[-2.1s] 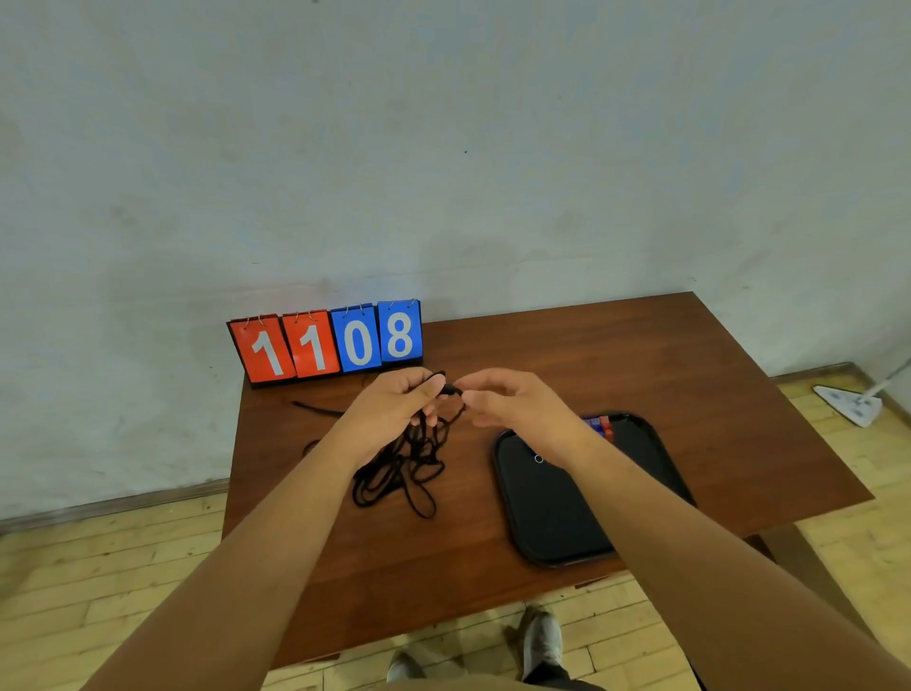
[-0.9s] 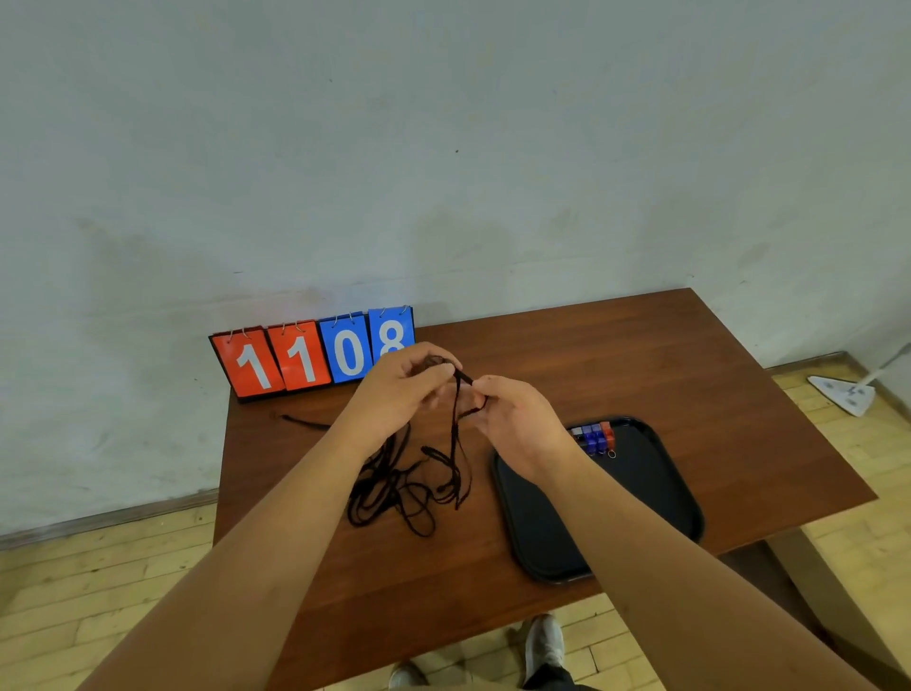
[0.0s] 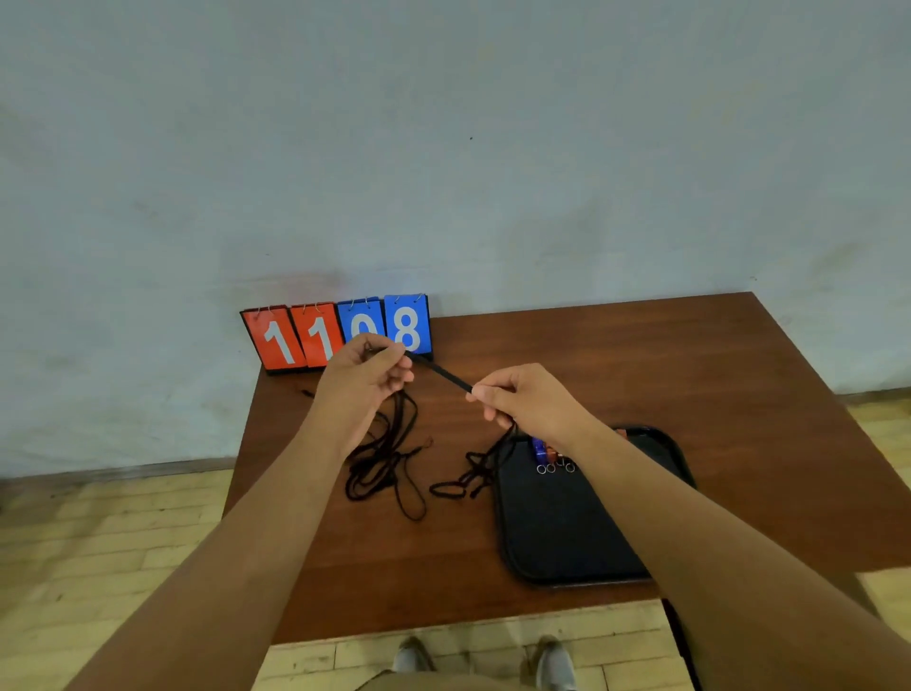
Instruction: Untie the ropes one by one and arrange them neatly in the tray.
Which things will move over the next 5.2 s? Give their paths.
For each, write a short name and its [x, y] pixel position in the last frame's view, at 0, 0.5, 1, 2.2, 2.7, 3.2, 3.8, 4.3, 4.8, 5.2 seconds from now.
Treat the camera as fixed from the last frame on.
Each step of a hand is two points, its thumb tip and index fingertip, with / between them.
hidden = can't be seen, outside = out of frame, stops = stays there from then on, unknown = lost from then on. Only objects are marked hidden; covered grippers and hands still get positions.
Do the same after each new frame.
black rope lanyard: [463, 386] [470, 386] [467, 387] [465, 392] [465, 364] [452, 375] [506, 395] [549, 461] [583, 478] [580, 482]
left hand: [402, 350]/[403, 349] [470, 441]/[480, 455] [401, 426]/[411, 444] [346, 443]/[347, 454] [444, 389]/[458, 384] [400, 425]/[410, 446] [445, 358]/[473, 370] [505, 451]/[508, 464] [509, 478]/[515, 479] [505, 480]/[503, 480]
right hand: [479, 388]/[468, 398] [483, 286]/[468, 291] [531, 293]/[517, 295] [495, 274]/[480, 278] [460, 268]/[446, 273] [490, 266]/[476, 272] [470, 377]/[470, 394] [599, 453]/[597, 464] [670, 470]/[661, 471] [664, 473]/[661, 475]

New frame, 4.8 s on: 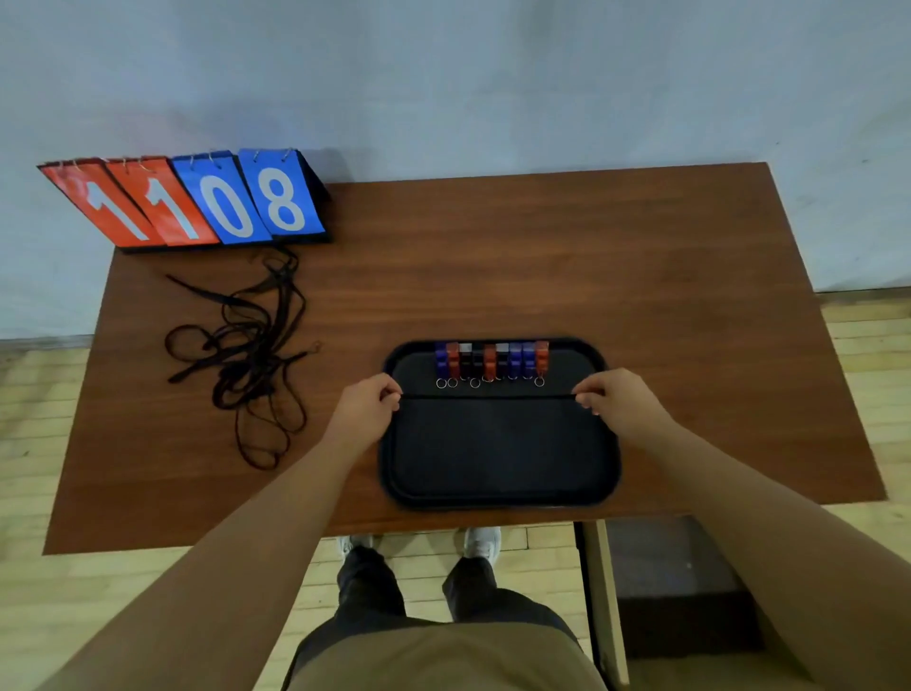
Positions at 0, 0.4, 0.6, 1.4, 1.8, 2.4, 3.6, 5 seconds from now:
black rope lanyard: hidden hidden hidden hidden [268, 420] [237, 324] [281, 335] [288, 334]
left hand: [392, 396]/[400, 398] [396, 395]/[395, 394] [398, 397]/[396, 393] [249, 424]/[255, 420] [250, 448]/[248, 443] [255, 350]/[264, 360] [253, 322]/[268, 327] [204, 274]/[230, 284]
right hand: [583, 397]/[575, 396] [580, 396]/[578, 398] [582, 392]/[576, 390] [349, 401]/[352, 389] [313, 435]/[306, 428] [240, 309]/[237, 306] [294, 366]/[278, 354] [351, 348]/[337, 368]

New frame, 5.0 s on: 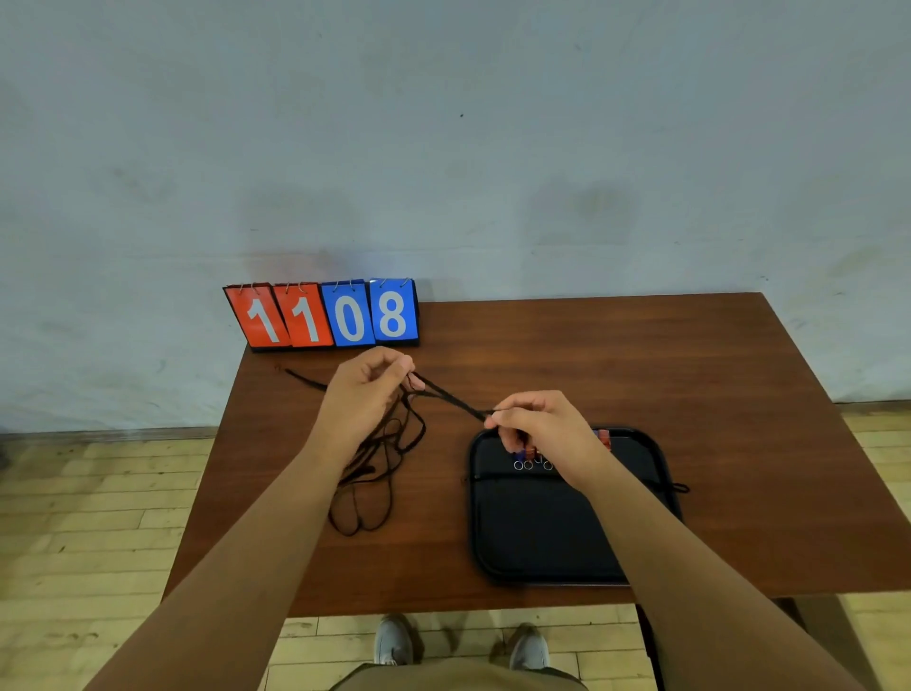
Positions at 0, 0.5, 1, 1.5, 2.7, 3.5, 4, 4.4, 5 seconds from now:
black rope lanyard: [455, 402] [449, 395] [471, 396] [499, 419] [554, 490] [559, 496] [555, 495] [555, 490] [582, 488]
left hand: [406, 358]/[419, 365] [444, 364]/[470, 371] [442, 379]/[448, 378] [461, 396]/[445, 430] [477, 465]/[470, 475] [469, 479]/[472, 480] [473, 483]/[473, 480] [478, 486]/[473, 474] [366, 497]/[363, 491]
right hand: [498, 414]/[487, 429] [463, 395]/[442, 371] [494, 396]/[484, 421] [517, 422]/[515, 438] [661, 497]/[649, 496] [676, 491]/[664, 501] [678, 490]/[671, 494] [673, 480]/[674, 478] [527, 464]/[526, 460]

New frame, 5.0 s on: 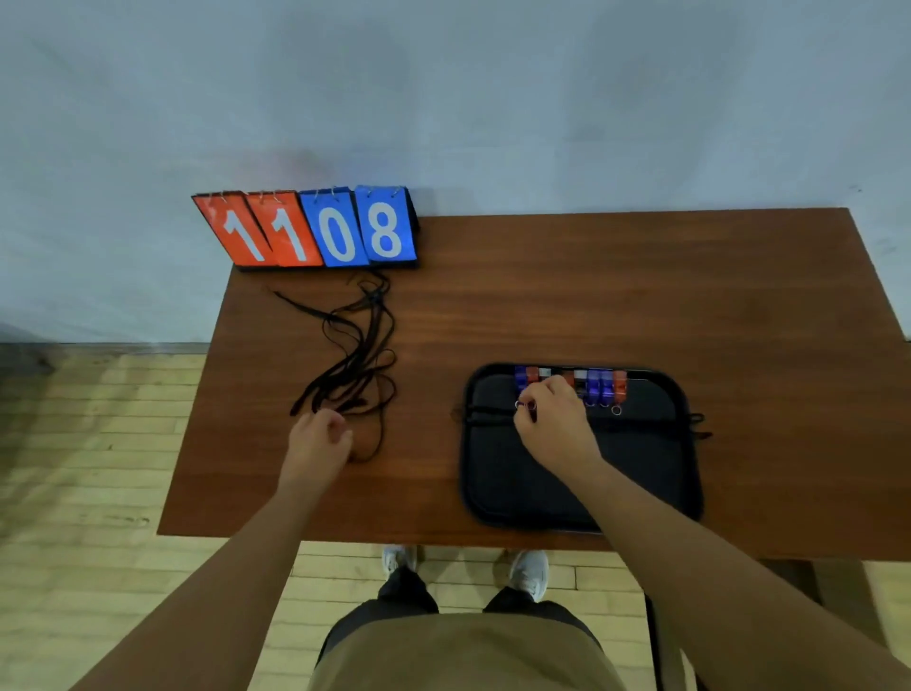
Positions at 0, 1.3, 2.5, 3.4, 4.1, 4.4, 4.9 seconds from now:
black rope lanyard: hidden [353, 384] [321, 318] [385, 344] [478, 381] [513, 391] [555, 427]
left hand: [349, 431]/[345, 425] [304, 365]/[323, 374] [232, 287]/[258, 286] [297, 336]/[308, 345] [467, 381]/[465, 398] [469, 380]/[457, 407] [478, 409]/[476, 436]
right hand: [522, 407]/[522, 402] [348, 384]/[345, 383] [274, 321]/[263, 345] [379, 362]/[378, 374] [446, 421]/[441, 379] [531, 413]/[525, 420] [649, 444]/[631, 445]

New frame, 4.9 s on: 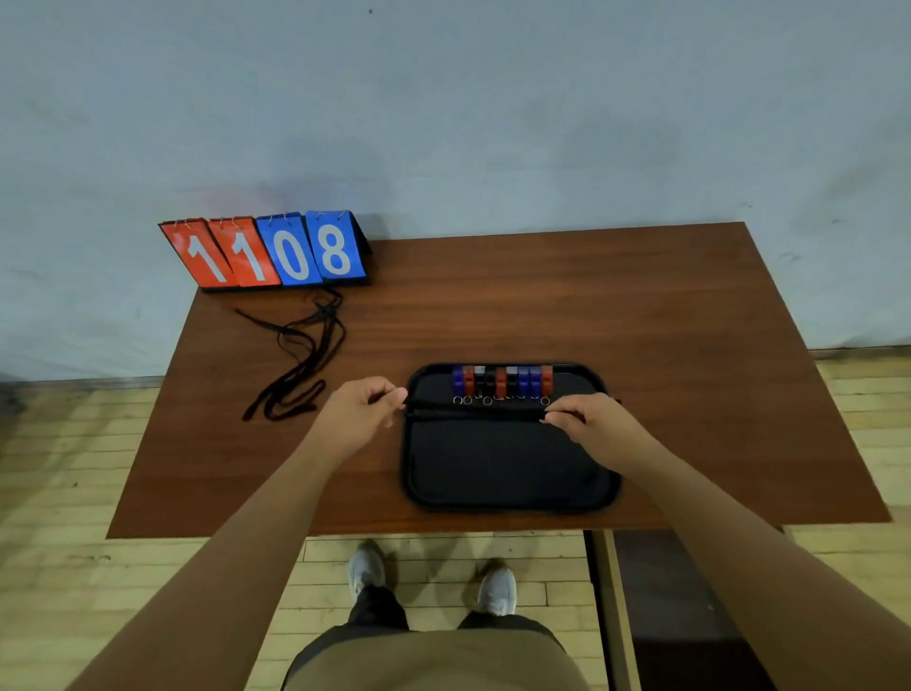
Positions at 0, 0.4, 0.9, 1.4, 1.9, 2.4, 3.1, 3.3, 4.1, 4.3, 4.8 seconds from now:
black rope lanyard: [481, 410] [499, 428] [503, 426] stops
black rope lanyard: hidden hidden hidden hidden hidden [294, 405] [291, 320] [318, 291] [372, 294] [371, 283] [404, 283]
left hand: [401, 388]/[399, 411] [393, 417]/[400, 421] [407, 423]/[408, 423] [415, 419]/[414, 412] [319, 389]/[323, 389] [278, 422]/[285, 406] [266, 322]/[270, 326] [265, 290]/[267, 300] [344, 248]/[356, 265] [353, 238]/[367, 253] [369, 292]/[379, 285]
right hand: [552, 413]/[541, 417] [589, 433]/[576, 429] [597, 425]/[592, 426] [598, 424]/[594, 417] [447, 377]/[451, 372] [309, 408]/[314, 387] [327, 316]/[324, 315] [379, 285]/[373, 285] [422, 312]/[415, 288] [377, 314]/[365, 319] [438, 291]/[427, 310]

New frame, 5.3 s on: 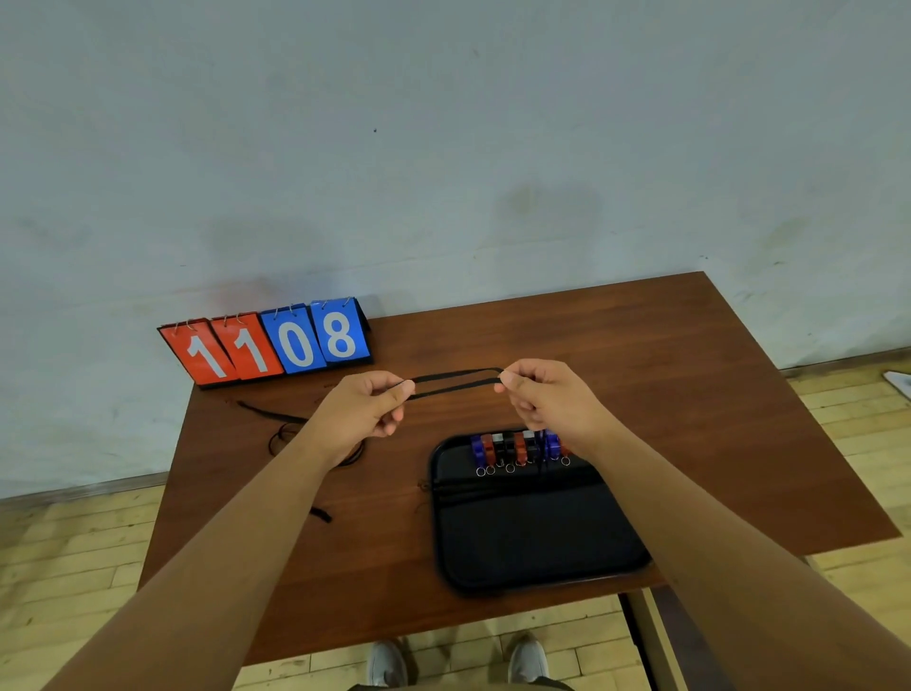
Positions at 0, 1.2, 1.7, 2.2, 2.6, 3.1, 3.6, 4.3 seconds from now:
black rope lanyard: [463, 379] [506, 411] [532, 461] [538, 487] [535, 493] [540, 487] [536, 489] [516, 487]
left hand: [411, 386]/[416, 396] [427, 433]/[434, 440] [441, 466]/[441, 466] [448, 489]/[447, 494] [424, 503]/[431, 506] [440, 505]/[439, 498] [442, 505]/[437, 496] [275, 498]/[281, 493]
right hand: [506, 376]/[497, 394] [547, 406]/[544, 420] [579, 459]/[571, 464] [605, 476]/[593, 476] [620, 490]/[604, 483] [627, 483]/[628, 484] [622, 479]/[616, 474] [378, 475]/[384, 461]

